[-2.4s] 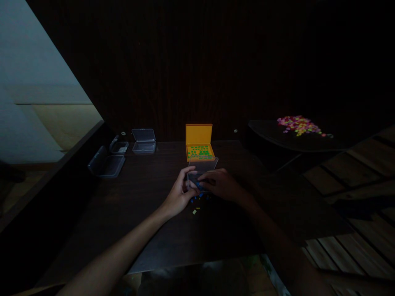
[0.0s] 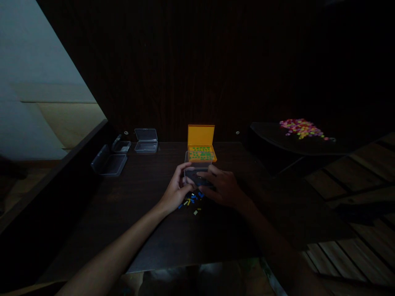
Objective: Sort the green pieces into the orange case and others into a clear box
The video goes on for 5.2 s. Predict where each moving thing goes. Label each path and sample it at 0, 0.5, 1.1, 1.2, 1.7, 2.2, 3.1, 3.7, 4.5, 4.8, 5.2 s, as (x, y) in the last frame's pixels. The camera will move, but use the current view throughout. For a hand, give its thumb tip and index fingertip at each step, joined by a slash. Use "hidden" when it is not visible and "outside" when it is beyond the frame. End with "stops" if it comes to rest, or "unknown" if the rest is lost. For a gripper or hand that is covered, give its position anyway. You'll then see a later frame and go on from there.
clear plastic hinged box: (197, 170) (189, 165) (188, 165) (188, 165) (190, 166) stops
left hand: (194, 188)/(191, 165) (185, 179)/(181, 158) (183, 178)/(180, 158) (183, 179)/(181, 158) (185, 179)/(182, 159) (190, 185)/(188, 162) stops
right hand: (199, 187)/(197, 177) (217, 174)/(211, 177) (210, 186)/(206, 186) (210, 186)/(206, 185) (209, 185)/(207, 184) (198, 174)/(197, 174) (195, 172)/(188, 172) (193, 173)/(189, 176) (193, 174)/(189, 174) (193, 175)/(190, 176) (188, 177)/(189, 179)

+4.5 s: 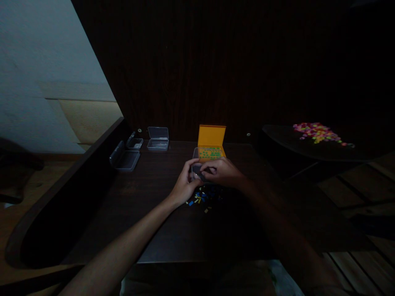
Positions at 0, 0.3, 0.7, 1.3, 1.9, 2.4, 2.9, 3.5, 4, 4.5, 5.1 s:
clear plastic hinged box: (202, 166) (203, 166) (203, 167) (204, 168) (193, 158) (194, 158) (194, 160) (199, 163) (209, 173) stops
left hand: (202, 183)/(200, 161) (203, 183)/(200, 161) (203, 184)/(201, 162) (201, 183)/(199, 160) (189, 171)/(186, 153) (190, 171)/(185, 153) (190, 172)/(187, 154) (196, 177)/(193, 157) (205, 186)/(204, 164) stops
right hand: (204, 173)/(200, 173) (203, 174)/(200, 175) (198, 176)/(200, 178) (207, 169)/(202, 169) (214, 176)/(211, 177) (199, 191)/(197, 193) (199, 192)/(197, 193) (206, 183)/(207, 184) (216, 170)/(217, 171) (216, 165)/(217, 163) (211, 169)/(210, 168)

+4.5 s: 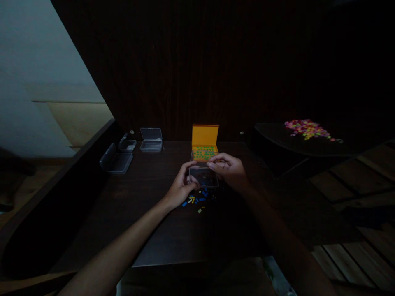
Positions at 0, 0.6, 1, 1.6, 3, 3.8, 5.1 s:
clear plastic hinged box: (203, 173) (203, 174) (206, 173) (207, 171) (190, 161) stops
left hand: (198, 186)/(196, 164) (199, 187)/(197, 165) (201, 189)/(199, 166) (203, 190)/(199, 167) (186, 175)/(183, 156) stops
right hand: (208, 165)/(209, 163) (203, 169)/(203, 168) (200, 177)/(195, 172) (198, 181)/(192, 175) (220, 163)/(212, 167) (208, 185)/(207, 186) (209, 179)/(209, 182)

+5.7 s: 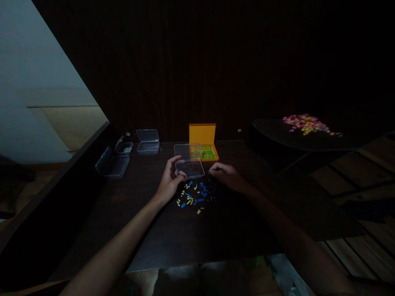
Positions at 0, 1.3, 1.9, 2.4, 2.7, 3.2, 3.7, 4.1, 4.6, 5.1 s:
right hand: (211, 171)/(211, 175) (208, 178)/(210, 177) (208, 186)/(206, 186) (211, 194)/(212, 194) (212, 196)/(212, 195) (215, 194)/(212, 194) (214, 192)/(210, 192) (211, 191)/(207, 191) (210, 192)/(207, 190) (214, 181)/(213, 181)

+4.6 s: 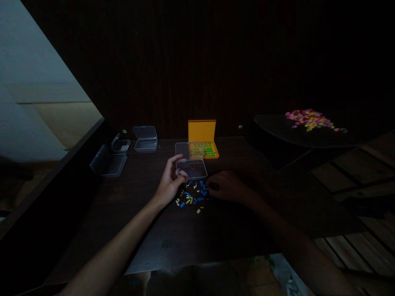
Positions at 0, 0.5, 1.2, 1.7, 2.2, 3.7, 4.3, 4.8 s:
clear plastic hinged box: (191, 163) (192, 164) (200, 171) (199, 170) (201, 171) (204, 174) stops
left hand: (187, 178)/(182, 157) (188, 178)/(183, 157) (198, 184)/(194, 164) (197, 185)/(193, 163) (198, 187)/(195, 164) (203, 190)/(199, 167) stops
right hand: (210, 190)/(207, 188) (214, 179)/(213, 179) (207, 183)/(205, 182) (208, 180)/(206, 180) (203, 182)/(202, 183) (207, 177)/(199, 177) stops

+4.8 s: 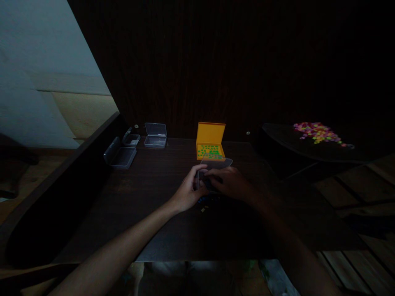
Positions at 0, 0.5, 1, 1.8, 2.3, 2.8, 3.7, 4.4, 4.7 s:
clear plastic hinged box: (211, 175) (211, 175) (211, 175) (211, 175) (211, 173) (208, 170) (206, 169) (205, 167) (202, 165)
left hand: (211, 190)/(207, 168) (211, 190)/(207, 168) (210, 191)/(208, 169) (210, 190)/(206, 167) (208, 189)/(205, 166) (205, 185)/(201, 162) (203, 184)/(200, 161) (202, 183)/(199, 160) (198, 179)/(195, 157)
right hand: (210, 179)/(203, 175) (209, 180)/(200, 174) (208, 180)/(201, 176) (211, 180)/(201, 176) (215, 177)/(205, 175) (222, 183)/(213, 184) (219, 182)/(212, 180) (220, 177)/(213, 175) (225, 169)/(218, 169)

